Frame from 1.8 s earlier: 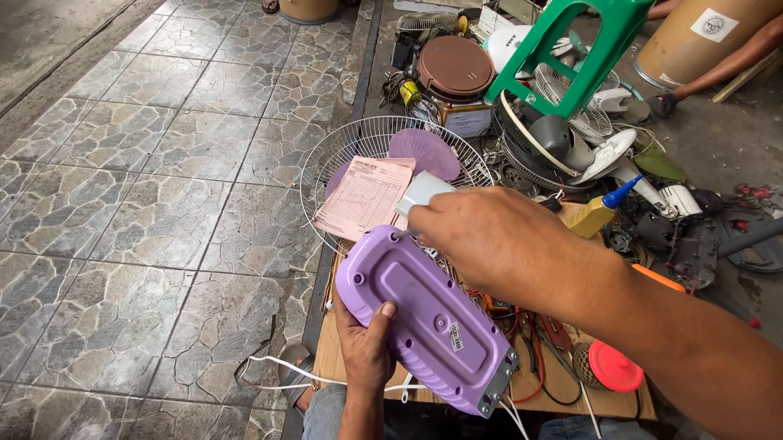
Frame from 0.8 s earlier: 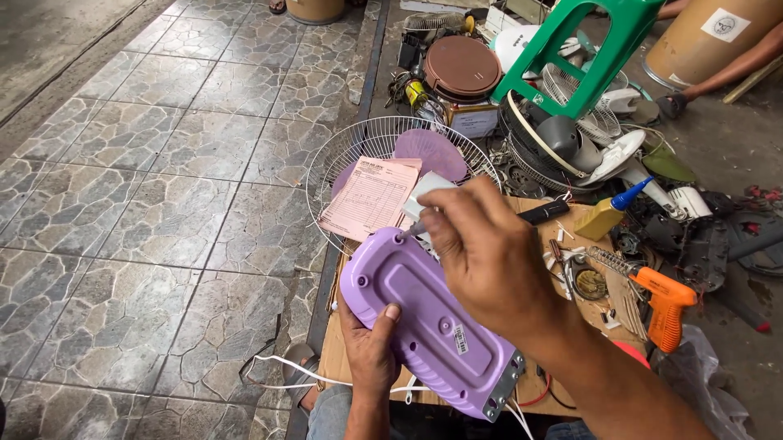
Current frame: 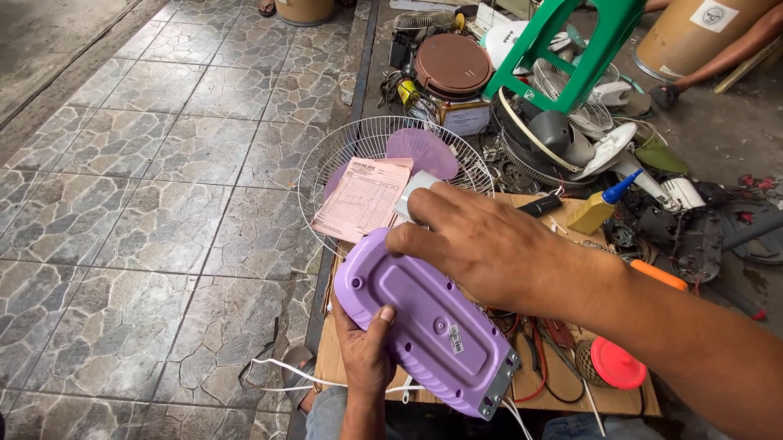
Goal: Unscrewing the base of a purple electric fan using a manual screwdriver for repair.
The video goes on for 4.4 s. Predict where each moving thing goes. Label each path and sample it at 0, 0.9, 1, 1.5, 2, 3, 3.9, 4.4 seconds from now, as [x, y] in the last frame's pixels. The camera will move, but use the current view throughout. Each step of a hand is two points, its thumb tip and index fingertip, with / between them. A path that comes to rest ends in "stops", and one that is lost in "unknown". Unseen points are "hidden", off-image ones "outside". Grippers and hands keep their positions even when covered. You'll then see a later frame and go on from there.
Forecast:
purple plastic fan base: [425, 319] [422, 320] [422, 319] [420, 319] [402, 326] stops
clear-handled screwdriver with brass cap: hidden [411, 223] [402, 229] [419, 224] [485, 270] [461, 272] [464, 290] [459, 290]
left hand: [387, 310]/[351, 271] [383, 310]/[351, 273] [382, 311]/[350, 271] [379, 309]/[344, 269] [353, 313]/[333, 276] [359, 310]/[339, 275] [352, 315]/[331, 275] [354, 314]/[333, 275]
right hand: [416, 261]/[397, 244] [422, 229]/[401, 204] [422, 221]/[408, 209] [441, 230]/[408, 214] [494, 280]/[488, 256] [483, 275]/[467, 259] [474, 303]/[460, 283] [468, 304]/[455, 284]

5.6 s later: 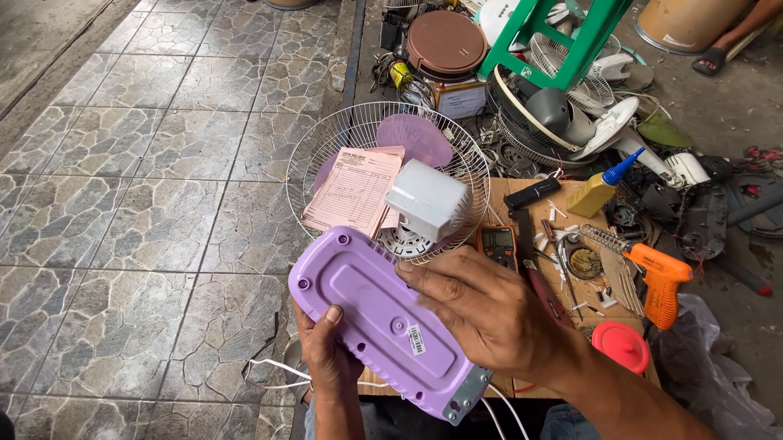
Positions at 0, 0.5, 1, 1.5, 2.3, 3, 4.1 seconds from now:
purple plastic fan base: [387, 320] [384, 325] [382, 323] [378, 320] [377, 319] [373, 312] [397, 284]
clear-handled screwdriver with brass cap: hidden hidden [488, 306] [495, 323] [478, 315] [464, 308] [438, 312]
left hand: [335, 313]/[311, 273] [332, 316]/[310, 273] [328, 314]/[308, 277] [319, 311]/[301, 275] [319, 310]/[300, 275] [316, 307]/[296, 274] [318, 308]/[327, 264]
right hand: [431, 298]/[405, 267] [432, 324]/[415, 290] [502, 320]/[501, 289] [508, 335]/[513, 305] [490, 353]/[471, 320] [476, 322]/[475, 293] [406, 381]/[419, 241]

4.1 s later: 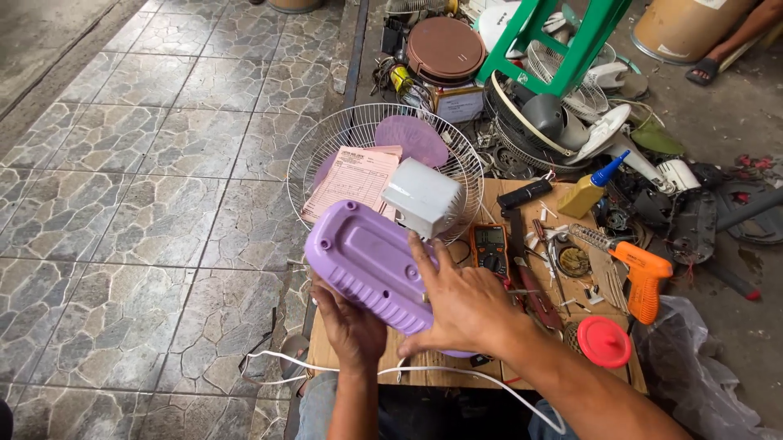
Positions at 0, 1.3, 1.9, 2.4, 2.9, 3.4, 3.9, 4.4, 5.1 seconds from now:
purple plastic fan base: [389, 271] [406, 271] [374, 286] [375, 291] [379, 295] [383, 305] stops
clear-handled screwdriver with brass cap: [427, 297] [443, 281] [456, 303] [422, 308] [428, 316] [469, 319] [446, 328] [455, 321] [445, 336]
left hand: [315, 293]/[324, 253] [363, 308]/[403, 246] [304, 306]/[339, 251] [306, 308]/[346, 250] [311, 303]/[346, 257] [311, 305]/[337, 262] [315, 304]/[342, 259] stops
right hand: [396, 361]/[411, 231] [417, 330]/[430, 239] [437, 301]/[416, 280] [418, 322]/[401, 294] [419, 334]/[424, 316] [472, 330]/[466, 313] [435, 339]/[429, 323] [456, 333]/[453, 319] [431, 348]/[430, 327]

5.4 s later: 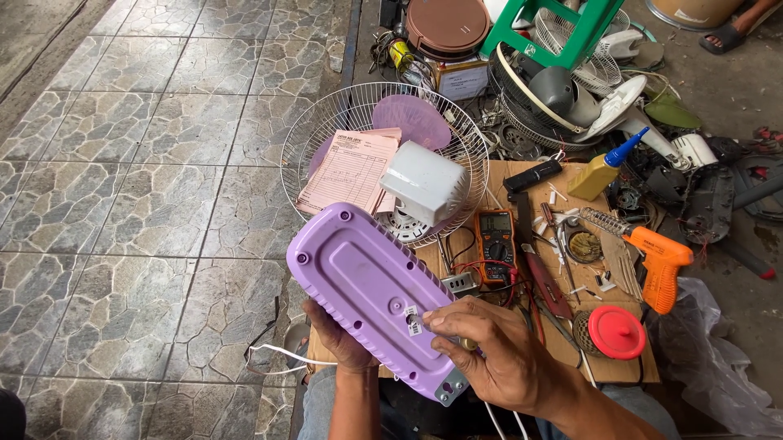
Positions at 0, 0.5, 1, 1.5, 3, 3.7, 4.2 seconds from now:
purple plastic fan base: [382, 301] [383, 295] [376, 290] [374, 287] stops
clear-handled screwdriver with brass cap: [453, 337] [435, 329] hidden hidden hidden hidden hidden
left hand: [306, 304]/[330, 254] [312, 303]/[352, 255] [306, 302]/[338, 251] [303, 302]/[336, 250] [305, 302]/[347, 244] [300, 301]/[340, 244] [301, 299]/[339, 248]
right hand: [435, 344]/[438, 325] [445, 334]/[428, 354] [407, 296]/[451, 293] [429, 330]/[423, 307] [432, 300]/[398, 279] [424, 313]/[405, 312] [416, 314]/[385, 310]

